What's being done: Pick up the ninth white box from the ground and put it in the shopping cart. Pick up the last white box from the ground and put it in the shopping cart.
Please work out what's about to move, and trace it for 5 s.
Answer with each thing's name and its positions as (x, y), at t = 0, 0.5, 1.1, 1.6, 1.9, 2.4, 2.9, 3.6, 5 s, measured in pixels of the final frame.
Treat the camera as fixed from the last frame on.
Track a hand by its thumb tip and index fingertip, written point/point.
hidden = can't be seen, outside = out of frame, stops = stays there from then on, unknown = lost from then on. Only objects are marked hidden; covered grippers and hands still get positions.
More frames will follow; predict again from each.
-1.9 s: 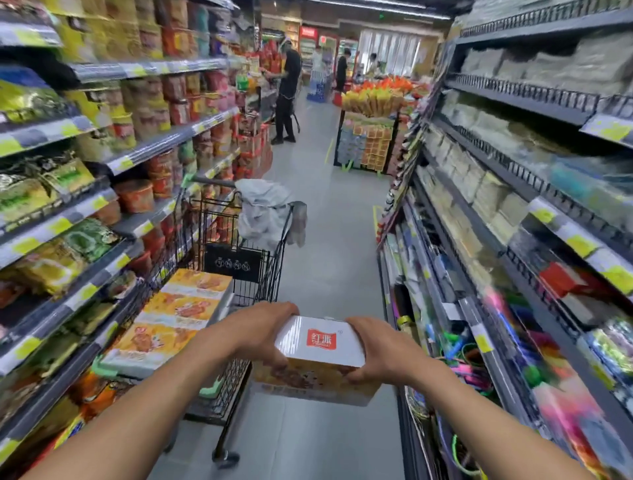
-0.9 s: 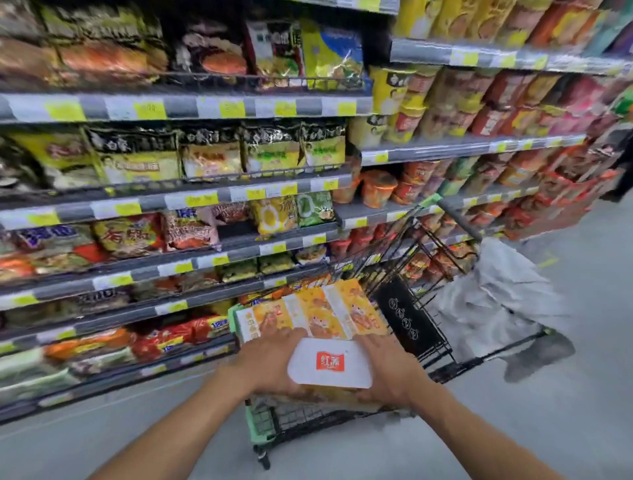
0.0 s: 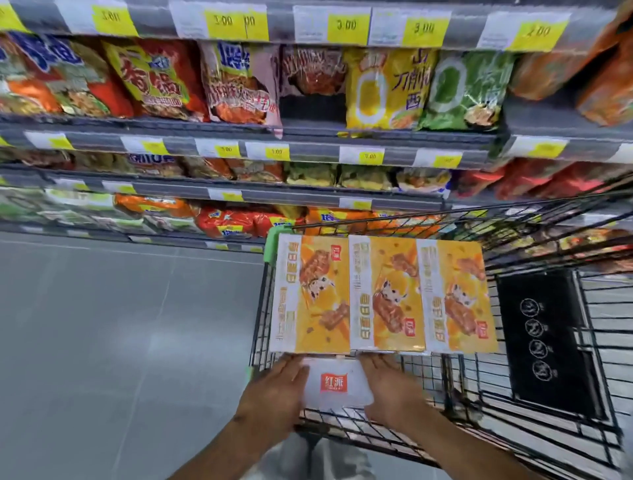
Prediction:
white and yellow box with red logo: (334, 383) (329, 380) (307, 384) stops
left hand: (282, 444)/(295, 392) (303, 383)/(305, 364) (293, 380)/(297, 349) outside outside outside outside outside outside
right hand: (367, 401)/(360, 347) (352, 405)/(351, 349) (355, 375)/(355, 326) (93, 426)/(92, 311) outside outside outside outside outside

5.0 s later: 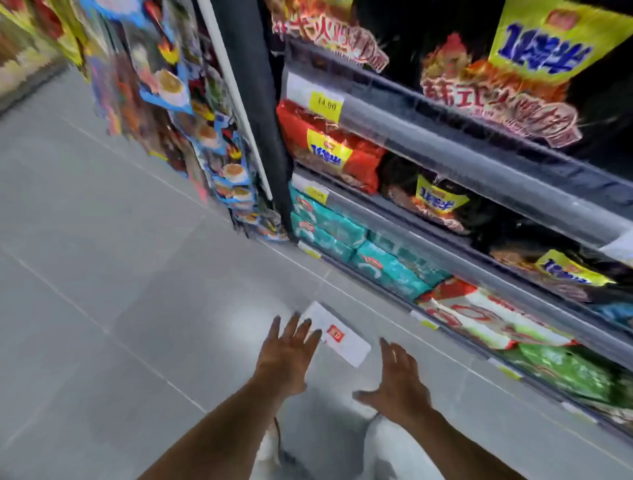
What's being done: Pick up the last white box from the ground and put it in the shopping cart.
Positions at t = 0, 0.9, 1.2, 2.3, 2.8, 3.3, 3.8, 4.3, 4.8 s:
left hand: (306, 379)/(317, 322) (310, 342)/(323, 317) (315, 328)/(329, 300) unknown
right hand: (346, 388)/(382, 333) (332, 349)/(350, 326) (333, 347)/(350, 318) unknown

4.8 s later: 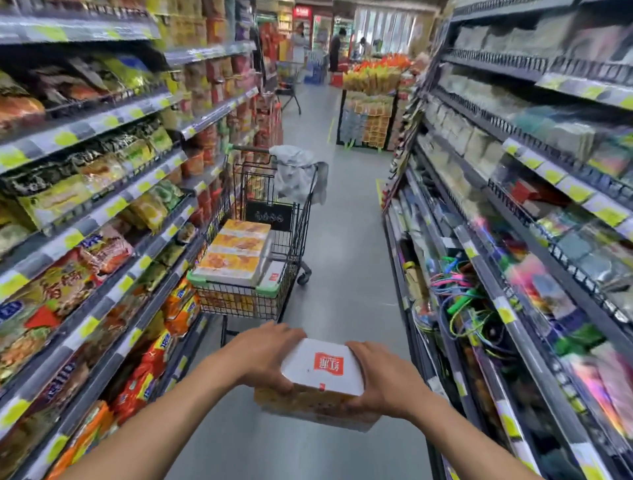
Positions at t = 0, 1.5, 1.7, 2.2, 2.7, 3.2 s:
white and yellow box with red logo: (320, 382) (294, 180) (284, 181) (286, 201) (285, 235) (286, 249)
left hand: (295, 385)/(306, 336) (288, 186)/(280, 172) (281, 188)/(266, 176) (291, 207)/(269, 205) (290, 237)/(269, 239) (293, 256)/(275, 258)
right hand: (336, 405)/(343, 348) (302, 179)/(292, 169) (292, 178)/(278, 173) (294, 196)/(274, 196) (294, 229)/(277, 231) (292, 244)/(277, 245)

